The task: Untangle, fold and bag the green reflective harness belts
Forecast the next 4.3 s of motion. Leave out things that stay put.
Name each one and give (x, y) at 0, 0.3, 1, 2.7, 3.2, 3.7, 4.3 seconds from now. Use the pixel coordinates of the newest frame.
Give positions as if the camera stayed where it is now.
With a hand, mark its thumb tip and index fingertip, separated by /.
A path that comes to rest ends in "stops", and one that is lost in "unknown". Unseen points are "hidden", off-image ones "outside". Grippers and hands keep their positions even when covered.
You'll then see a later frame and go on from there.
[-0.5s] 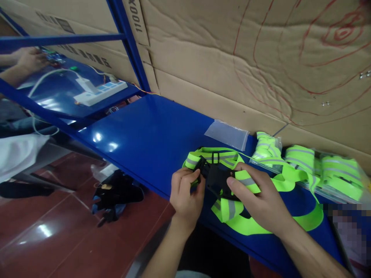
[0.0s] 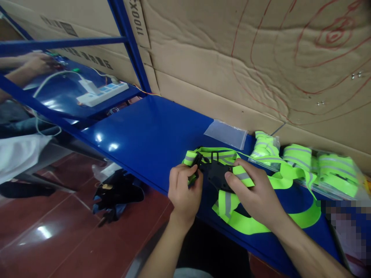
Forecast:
green reflective harness belt: (246, 185) (246, 185) (247, 187) (248, 159) (309, 142) (357, 144) (283, 139)
left hand: (196, 168)/(199, 169) (198, 169)/(201, 170) (210, 177)/(201, 163) (255, 77)/(251, 81) unknown
right hand: (226, 173)/(238, 183) (228, 169)/(236, 180) (221, 164)/(219, 167) (257, 147)/(252, 149) (301, 155)/(288, 109) outside/(320, 116) (253, 173)/(246, 151)

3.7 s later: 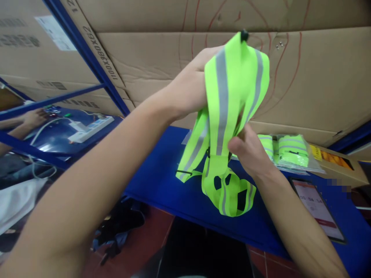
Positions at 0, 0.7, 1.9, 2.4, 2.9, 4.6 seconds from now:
green reflective harness belt: (221, 127) (202, 134) (156, 163) (148, 160) (145, 163) (166, 183)
left hand: (228, 51)/(236, 80) (202, 64)/(217, 65) unknown
right hand: (221, 139)/(213, 115) (183, 161)/(190, 148) (151, 217)/(147, 208) (189, 211)/(188, 211) (217, 207)/(210, 194) (190, 120)/(186, 123)

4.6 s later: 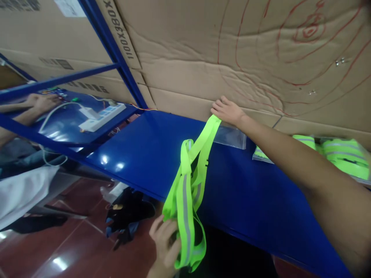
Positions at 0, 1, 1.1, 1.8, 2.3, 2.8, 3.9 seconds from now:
green reflective harness belt: (188, 181) (220, 178) (228, 182) (233, 178) (237, 182) (235, 180) (234, 180)
right hand: (218, 113)/(212, 116) (251, 177)/(251, 180) (270, 184)/(261, 186) (253, 167)/(247, 158) (252, 174)/(239, 165) (227, 195)/(221, 169) (260, 179)/(254, 174)

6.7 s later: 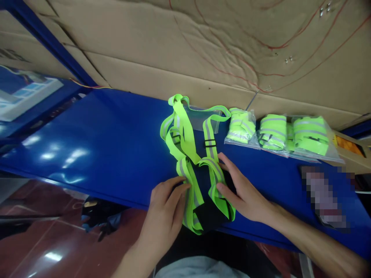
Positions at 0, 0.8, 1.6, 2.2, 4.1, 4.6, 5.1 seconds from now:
green reflective harness belt: (196, 164) (200, 154) (198, 161) (198, 169) (183, 171) (194, 169) (191, 170)
left hand: (181, 196)/(190, 186) (215, 182)/(215, 176) (219, 212)/(220, 196) (227, 235)/(233, 226) unknown
right hand: (219, 185)/(220, 155) (218, 180)/(214, 165) (211, 190)/(208, 190) (217, 190)/(211, 188) (145, 135)/(135, 111) outside/(236, 234) (246, 252)/(236, 246)

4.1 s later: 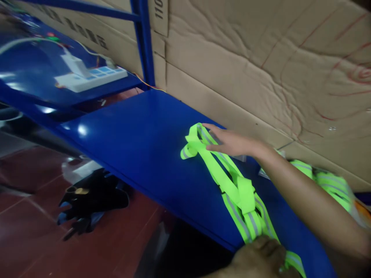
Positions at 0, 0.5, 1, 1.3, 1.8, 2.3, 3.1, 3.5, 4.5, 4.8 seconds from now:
green reflective harness belt: (238, 193) (232, 191) (233, 192) (237, 197) (235, 197) (235, 184) (236, 186) (239, 185) (233, 177) (234, 171)
right hand: (207, 149)/(201, 125) outside/(287, 274) outside outside outside (271, 267)/(269, 265) (259, 272)/(246, 241) (257, 253)/(248, 238) (243, 232)/(239, 211) (247, 218)/(241, 205)

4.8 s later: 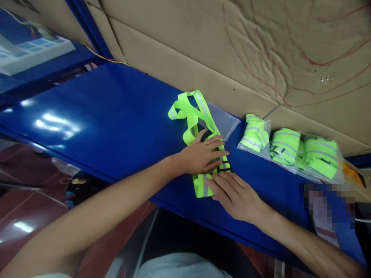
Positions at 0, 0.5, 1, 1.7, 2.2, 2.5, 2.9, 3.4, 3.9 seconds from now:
green reflective harness belt: (203, 147) (206, 173) (206, 170) (206, 167) (208, 167) (208, 185) (206, 179) (203, 173) (205, 181)
left hand: (221, 162)/(228, 155) (223, 166)/(226, 158) (222, 164)/(226, 158) (223, 167)/(227, 161) (223, 160)/(227, 158) (223, 169)/(229, 158) (221, 157)/(225, 154) (221, 155)/(223, 150) (222, 158)/(224, 152)
right hand: (213, 193)/(206, 181) (212, 205)/(201, 202) (206, 216)/(201, 195) (208, 189)/(202, 178) (203, 210)/(202, 183) (210, 219)/(203, 201) (207, 182)/(201, 173) (196, 200)/(198, 172) (206, 197)/(202, 187)

